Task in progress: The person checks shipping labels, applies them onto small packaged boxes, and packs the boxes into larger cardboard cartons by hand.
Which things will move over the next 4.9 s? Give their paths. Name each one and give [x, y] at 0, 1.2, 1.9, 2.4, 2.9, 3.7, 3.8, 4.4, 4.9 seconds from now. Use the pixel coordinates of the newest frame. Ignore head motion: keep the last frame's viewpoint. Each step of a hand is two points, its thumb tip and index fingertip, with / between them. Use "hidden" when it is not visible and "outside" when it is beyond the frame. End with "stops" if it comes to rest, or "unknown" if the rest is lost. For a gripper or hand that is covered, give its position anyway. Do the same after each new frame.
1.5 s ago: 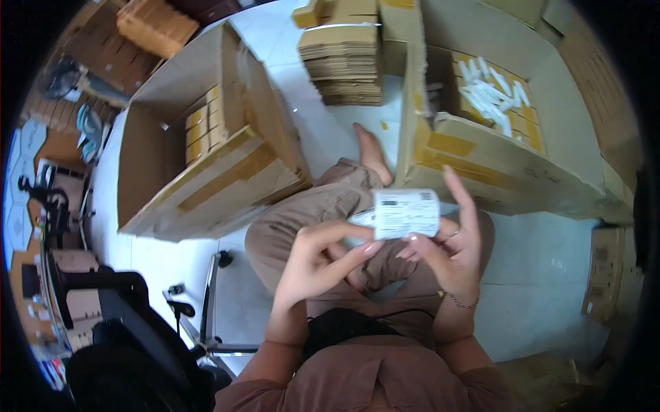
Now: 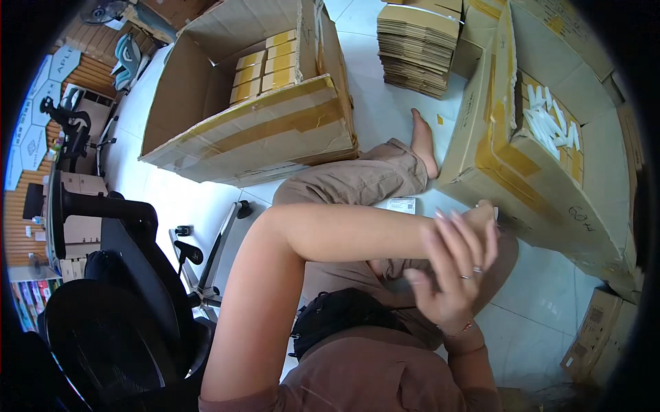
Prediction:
white printed shipping label: [495, 213] [501, 217] [508, 219] [508, 227] [505, 228] [476, 239] [478, 240] [372, 211] [447, 223]
left hand: [443, 181]/[440, 179] [472, 241]/[475, 233] [471, 245]/[479, 239] [470, 250]/[476, 244] [471, 253]/[477, 247] [459, 271]/[464, 265] [461, 266]/[465, 259] [349, 245]/[352, 237] [423, 255]/[428, 250]
right hand: [420, 264]/[430, 231] [515, 238]/[509, 232] [520, 238]/[514, 239] [516, 245]/[515, 244] [514, 246]/[513, 246] [487, 253]/[484, 253] [488, 253]/[484, 252] [334, 303]/[330, 289] [321, 338]/[303, 310]

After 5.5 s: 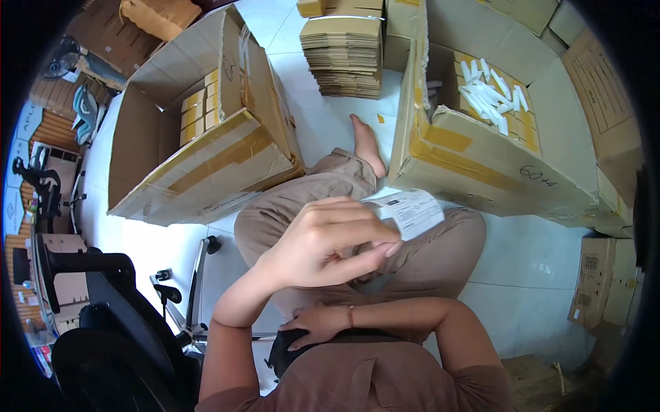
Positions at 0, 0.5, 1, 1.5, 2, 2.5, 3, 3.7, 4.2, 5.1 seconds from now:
white printed shipping label: [411, 213] [417, 212] [432, 225] [431, 211] [424, 208] [416, 208] [409, 213] [400, 200] [419, 215] [448, 228]
left hand: [387, 248]/[394, 241] [390, 241]/[395, 236] [405, 249]/[407, 247] [390, 240]/[395, 232] [385, 237]/[390, 228] [375, 238]/[381, 228] [372, 239]/[375, 229] [376, 236]/[383, 227] [410, 239]/[418, 229] [436, 243]/[443, 234]
right hand: [291, 349]/[282, 328] [293, 342]/[278, 334] [474, 238]/[452, 239] [456, 228]/[448, 229] [445, 230]/[439, 228] [437, 236]/[433, 236] [428, 233]/[426, 235] [433, 220]/[447, 203] [434, 230]/[434, 219] [459, 247]/[460, 237]

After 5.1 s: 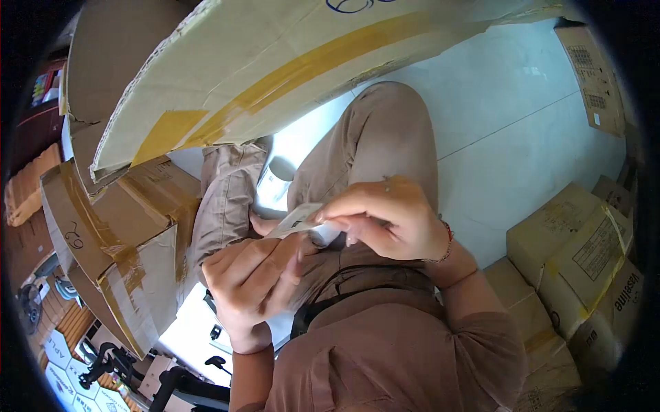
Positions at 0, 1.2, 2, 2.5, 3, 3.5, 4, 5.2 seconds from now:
white printed shipping label: [296, 220] [248, 192] [301, 213] [290, 208] [294, 188] [285, 206] [354, 363] [159, 323]
small yellow-taped cardboard box: outside outside outside outside outside hidden [154, 277] [158, 304]
left hand: [294, 253]/[292, 237] [276, 226]/[269, 224] unknown
right hand: [336, 229]/[325, 219] [302, 196]/[293, 188] [336, 155]/[335, 167] [318, 155]/[305, 156] [317, 153]/[306, 158] [310, 164]/[305, 174] [374, 351]/[364, 335] [208, 344]/[157, 291]

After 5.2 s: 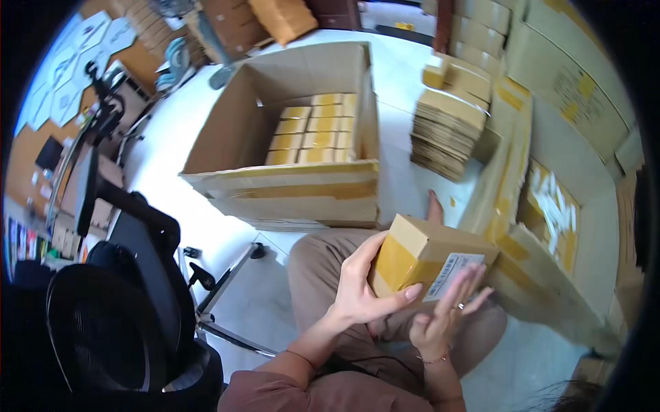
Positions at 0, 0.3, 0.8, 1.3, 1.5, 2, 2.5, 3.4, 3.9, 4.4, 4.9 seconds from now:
white printed shipping label: [454, 276] [327, 178] hidden hidden hidden [294, 100] [295, 103] hidden hidden hidden hidden
small yellow-taped cardboard box: [430, 261] [306, 167] [292, 92] [286, 87] [285, 92] [297, 90] [298, 91] [300, 101] [300, 101] hidden hidden
curled white shipping label: [405, 280] [405, 280] [405, 280] [405, 280] [405, 280] [405, 280] [405, 280] [406, 278] [403, 281] [422, 279] [459, 288]
left hand: [412, 290]/[395, 233] [246, 230]/[222, 177] [279, 97]/[295, 74] [270, 96]/[279, 74] [270, 100]/[281, 79] [285, 90]/[302, 73] [310, 93]/[299, 75] [283, 107]/[271, 113] [297, 62]/[294, 56] [401, 278]/[397, 262] [411, 277]/[413, 275]
right hand: [418, 313]/[466, 268] [423, 289]/[441, 268] [416, 292]/[428, 279] [413, 287]/[422, 280] [414, 286]/[422, 280] [415, 285]/[422, 280] [417, 284]/[422, 278] [418, 283]/[423, 279] [407, 284]/[411, 284] [430, 285]/[427, 284] [470, 293]/[463, 293]

